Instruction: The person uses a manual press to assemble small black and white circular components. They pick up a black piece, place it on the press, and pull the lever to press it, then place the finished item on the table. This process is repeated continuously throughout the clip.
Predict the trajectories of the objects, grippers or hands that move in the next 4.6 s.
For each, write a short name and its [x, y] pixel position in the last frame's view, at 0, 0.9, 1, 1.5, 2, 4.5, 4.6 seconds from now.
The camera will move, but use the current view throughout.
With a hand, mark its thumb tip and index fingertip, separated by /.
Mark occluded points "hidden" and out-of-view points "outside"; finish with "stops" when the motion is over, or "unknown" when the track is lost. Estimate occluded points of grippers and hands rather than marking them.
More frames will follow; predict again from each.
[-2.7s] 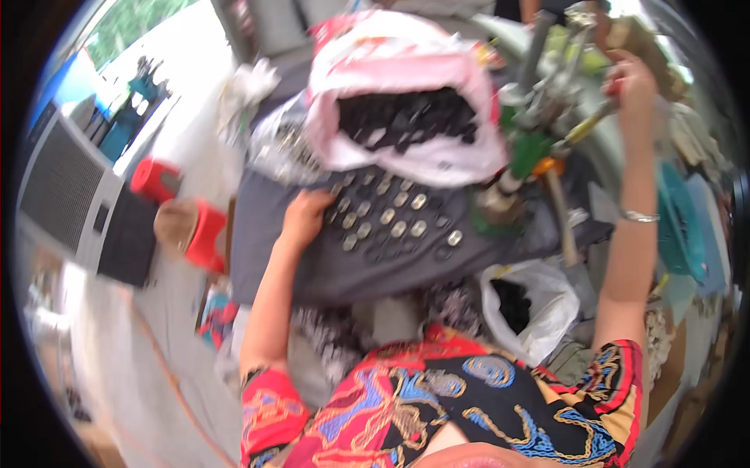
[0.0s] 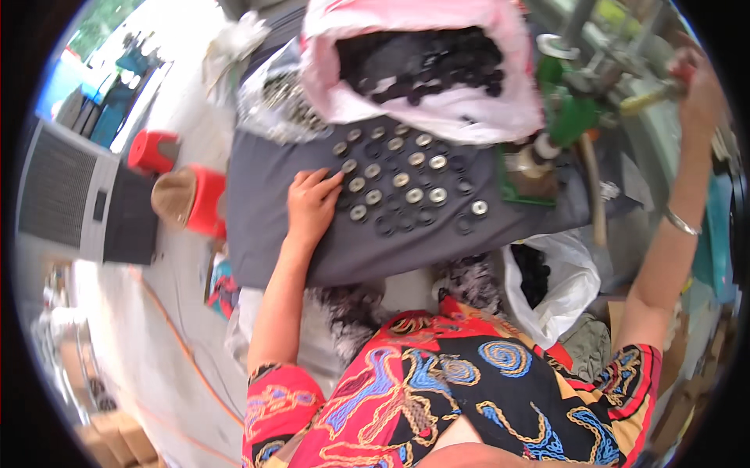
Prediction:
press lever with red knob: [650, 96] [640, 87] [639, 87] [637, 88] [630, 87] [637, 88] [636, 89]
left hand: [336, 188]/[338, 174] [314, 200]/[314, 186] [315, 200]/[315, 185] [316, 200]/[316, 184] [458, 167]/[451, 133] [317, 117]/[315, 115] [322, 114]/[321, 111]

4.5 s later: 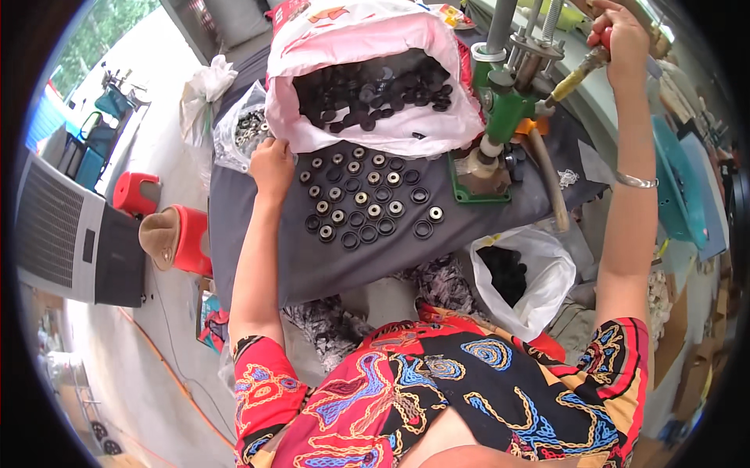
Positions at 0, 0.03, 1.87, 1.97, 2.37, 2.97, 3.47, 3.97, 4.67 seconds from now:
press lever with red knob: [574, 77] [574, 78] hidden hidden hidden [572, 78] [563, 71] [565, 77] [572, 150]
black ring housing: [322, 207] [322, 207] [322, 207] [322, 207] [323, 204] [321, 206] [422, 181] [472, 165] [479, 160]
black cap with metal bearing: hidden hidden [311, 203] [317, 203] [323, 202] [321, 204] [418, 179] [470, 163] [477, 158]
left hand: [290, 146]/[289, 144] [294, 143]/[294, 140] [315, 214]/[312, 198] [320, 211]/[317, 196] [325, 212]/[322, 199] [323, 213]/[323, 198] [423, 186]/[420, 170] [476, 170]/[467, 154] [484, 167]/[470, 134]

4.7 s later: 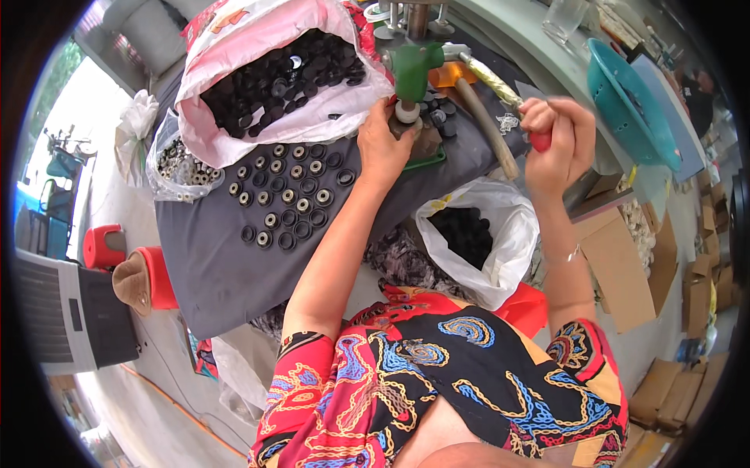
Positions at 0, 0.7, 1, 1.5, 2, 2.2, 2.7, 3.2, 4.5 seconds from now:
press lever with red knob: [498, 88] [491, 26] [467, 16] outside stops
black ring housing: [403, 124] [396, 122] [396, 121] [372, 191] [362, 229] [357, 227] [342, 221] [339, 227] hidden
black cap with metal bearing: [403, 122] [396, 120] [397, 118] [372, 191] [362, 229] [356, 227] [341, 221] [338, 226] hidden
left hand: [412, 129]/[390, 100] [399, 133]/[384, 106] [406, 123]/[390, 99] [364, 191]/[363, 171] [347, 226]/[363, 209] [341, 215]/[363, 206] [316, 209]/[339, 207] [318, 215]/[345, 225] [337, 215]/[353, 219]
right hand: [564, 109]/[551, 97] outside outside [419, 108]/[423, 85] [359, 251]/[350, 232] [360, 227]/[357, 192] [342, 246]/[348, 213] [336, 243]/[344, 219] [344, 229]/[355, 220]

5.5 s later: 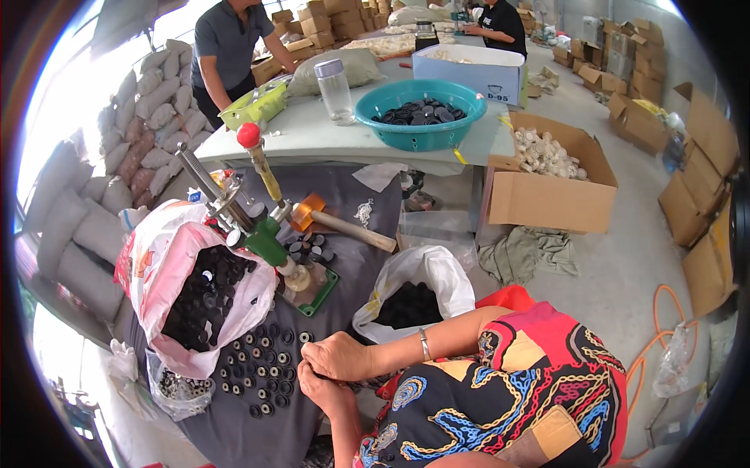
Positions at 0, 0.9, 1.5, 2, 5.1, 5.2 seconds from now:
press lever with red knob: [264, 170] [264, 170] [264, 170] [264, 170] [283, 162] [283, 162]
black ring housing: hidden [312, 367] [286, 381] [275, 436] hidden hidden
black cap with metal bearing: hidden [311, 368] [300, 387] [230, 431] [238, 432] [238, 432]
left hand: [303, 362]/[314, 357] [302, 369]/[309, 354] [304, 390]/[292, 378] [236, 428]/[226, 427] [275, 404]/[262, 397] [272, 403]/[259, 396]
right hand: [310, 362]/[317, 356] [308, 354]/[303, 354] [290, 368]/[285, 370] [282, 422]/[275, 424] unknown

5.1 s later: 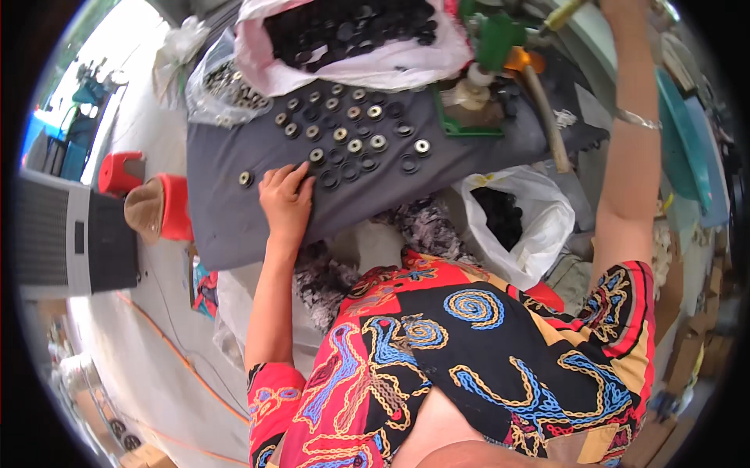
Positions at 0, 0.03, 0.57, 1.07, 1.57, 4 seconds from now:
press lever with red knob: [563, 13] [563, 13] [557, 17] [581, 77] [579, 61] hidden
black ring with metal insert: [307, 178] [306, 173] [466, 92] [469, 90] hidden hidden
left hand: [312, 177]/[308, 161] [312, 175]/[307, 158] [471, 104]/[461, 71] [476, 100]/[463, 66] [331, 69]/[339, 60] [318, 165]/[317, 143]

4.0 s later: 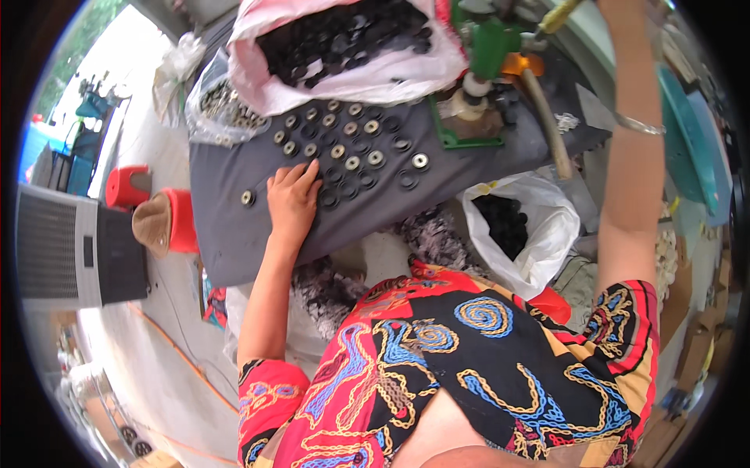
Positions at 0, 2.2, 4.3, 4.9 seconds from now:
left hand: [315, 186]/[313, 165] [326, 82]/[321, 77] [309, 161]/[304, 141] [310, 161]/[304, 138]

